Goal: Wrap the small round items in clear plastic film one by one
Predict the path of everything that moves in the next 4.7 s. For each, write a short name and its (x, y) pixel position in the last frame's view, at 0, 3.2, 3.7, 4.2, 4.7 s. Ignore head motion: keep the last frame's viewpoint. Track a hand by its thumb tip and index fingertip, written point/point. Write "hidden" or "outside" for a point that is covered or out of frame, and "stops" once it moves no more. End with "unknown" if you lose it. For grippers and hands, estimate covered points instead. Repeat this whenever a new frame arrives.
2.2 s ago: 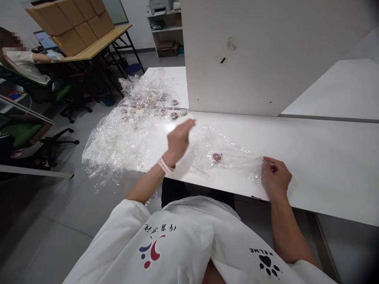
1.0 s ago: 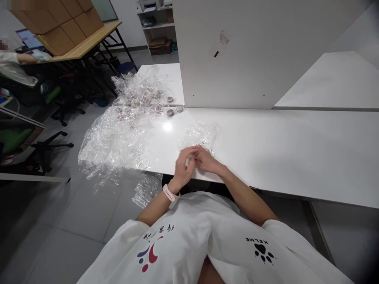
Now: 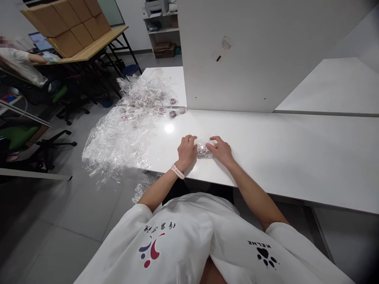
clear plastic film sheet: hidden (196, 137) (206, 155) (250, 117) (190, 149)
left hand: (195, 146)/(198, 141) (216, 184)/(225, 174) (211, 181)/(221, 190) (183, 112)/(184, 98) (159, 153)/(149, 144)
right hand: (207, 144)/(210, 141) (249, 132)/(251, 130) (231, 157)/(219, 154) unknown

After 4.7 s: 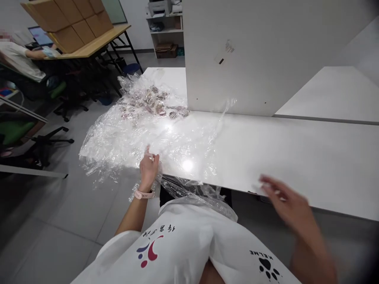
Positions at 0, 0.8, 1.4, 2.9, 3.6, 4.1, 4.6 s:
clear plastic film sheet: (189, 150) (217, 154) (214, 148) (214, 148) (211, 145) (224, 141) (220, 140)
small round dark patterned item: (173, 115) (173, 115) (168, 108) hidden (198, 160) (198, 160) (212, 150)
small round pale item: (185, 113) (185, 113) (180, 107) (223, 133) (216, 155) (224, 155) (224, 153)
left hand: (159, 153)/(149, 143) (198, 131)/(198, 134) (173, 117)/(174, 107) (198, 141)/(216, 134) (178, 175)/(184, 173) (225, 135)/(229, 130) (212, 150)/(213, 149)
right hand: (261, 185)/(258, 176) (238, 129)/(236, 126) (177, 117)/(180, 112) (219, 137)/(219, 130) (200, 181)/(198, 173) (225, 150)/(230, 148) (225, 158)/(223, 153)

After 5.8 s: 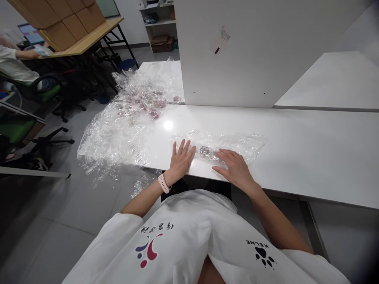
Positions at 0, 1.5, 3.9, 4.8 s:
clear plastic film sheet: (218, 148) (228, 151) hidden hidden
clear plastic film sheet: hidden hidden (178, 117) (222, 149)
left hand: (189, 157)/(196, 147) (216, 159)/(220, 154) (186, 132)/(190, 127) (222, 173)/(216, 162)
right hand: (217, 163)/(217, 152) (227, 153)/(225, 155) unknown

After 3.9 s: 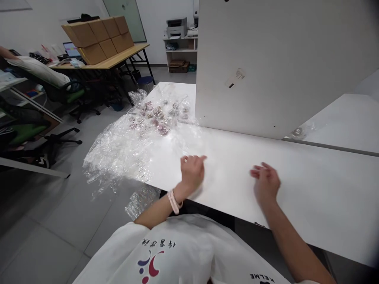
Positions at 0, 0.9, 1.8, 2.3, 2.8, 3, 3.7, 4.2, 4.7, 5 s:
clear plastic film sheet: (188, 142) (231, 183) (220, 176) (220, 176) (220, 176) (220, 176) (227, 181) (229, 173) (219, 180) (216, 178)
pair of small round pink items: hidden (163, 134) (161, 126) (169, 127) (151, 108) (164, 125) (213, 187) (218, 182) (216, 188) (220, 191)
left hand: (193, 156)/(198, 151) (228, 209)/(222, 193) (164, 131)/(168, 130) (171, 139)/(173, 132) (157, 108)/(155, 104) (206, 162)/(216, 163) (200, 206)/(200, 203) (208, 182)/(215, 175) (209, 182)/(207, 174) (213, 197)/(219, 188)

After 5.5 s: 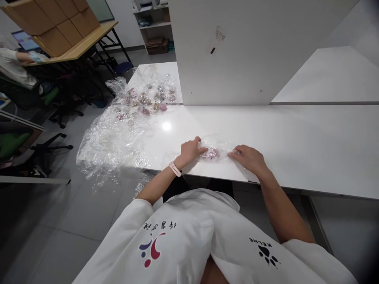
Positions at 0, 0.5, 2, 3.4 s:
clear plastic film sheet: (214, 151) (224, 148) (213, 148) hidden
left hand: (207, 149)/(201, 143) (212, 168)/(213, 152) (208, 152)/(210, 153) (190, 131)/(191, 134)
right hand: (229, 154)/(234, 156) (235, 159)/(241, 156) (215, 162)/(212, 148) unknown

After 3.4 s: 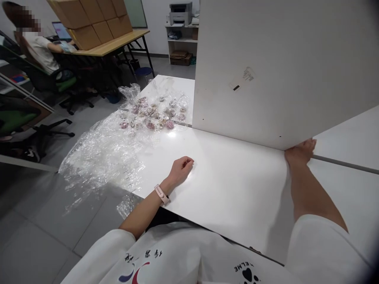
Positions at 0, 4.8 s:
left hand: (192, 162)/(193, 165) (38, 159)/(58, 147)

